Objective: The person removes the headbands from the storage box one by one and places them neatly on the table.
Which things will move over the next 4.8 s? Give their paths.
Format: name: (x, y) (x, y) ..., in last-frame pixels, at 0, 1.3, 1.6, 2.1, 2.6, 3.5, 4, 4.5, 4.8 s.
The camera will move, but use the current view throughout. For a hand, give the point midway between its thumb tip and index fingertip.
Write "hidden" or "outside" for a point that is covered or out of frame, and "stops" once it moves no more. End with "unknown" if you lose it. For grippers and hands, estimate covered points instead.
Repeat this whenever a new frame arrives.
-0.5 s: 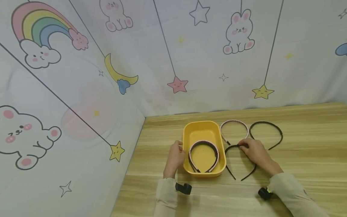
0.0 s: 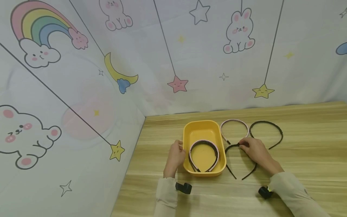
right hand: (235, 144) (228, 130) (224, 130) (217, 131) (211, 131) (200, 134) (199, 136) stops

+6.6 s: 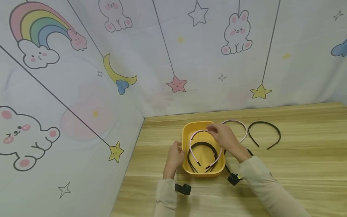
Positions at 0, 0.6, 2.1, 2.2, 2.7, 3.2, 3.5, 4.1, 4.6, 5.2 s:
pink headband with black tips: (205, 148) (213, 147) (234, 150) (235, 151) (243, 152) (249, 155) (249, 156) (251, 156) (258, 159) (265, 163)
right hand: (204, 129) (212, 129) (233, 132) (234, 133) (241, 135) (246, 137) (247, 137) (248, 138) (254, 141) (260, 146)

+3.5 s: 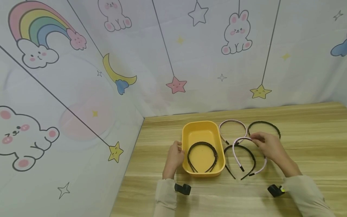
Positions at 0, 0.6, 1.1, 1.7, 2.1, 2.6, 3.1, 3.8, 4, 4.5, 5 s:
pink headband with black tips: (249, 156) (251, 156) (258, 159) (264, 163) (269, 164) (272, 165) (274, 166) stops
right hand: (247, 137) (248, 138) (254, 141) (260, 145) (264, 147) (267, 148) stops

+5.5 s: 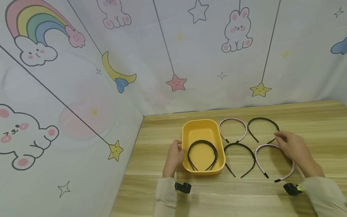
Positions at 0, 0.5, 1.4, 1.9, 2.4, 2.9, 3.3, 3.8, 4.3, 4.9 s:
right hand: (269, 135) (258, 131) (231, 130) (218, 130) (206, 133) (198, 132) (196, 132) (195, 134) (196, 137) (196, 138)

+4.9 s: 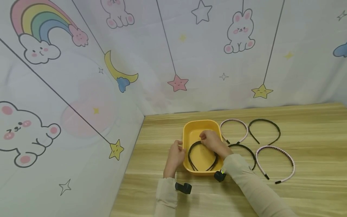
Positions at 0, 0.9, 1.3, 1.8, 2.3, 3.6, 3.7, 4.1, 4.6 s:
black toothed headband: (203, 156) (202, 153) (203, 151) (204, 149) (209, 151) (218, 159) (219, 160) (223, 165) (229, 172)
right hand: (197, 138) (195, 133) (197, 131) (201, 128) (204, 129) (213, 136) (214, 137) (218, 141) (224, 148)

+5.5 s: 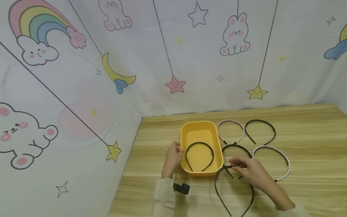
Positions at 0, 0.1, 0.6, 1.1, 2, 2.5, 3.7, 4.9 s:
black toothed headband: (234, 190) (235, 191) (238, 197) (238, 200) stops
right hand: (226, 163) (227, 164) (229, 171) (229, 175) (229, 177) (229, 176) (222, 156) (200, 135)

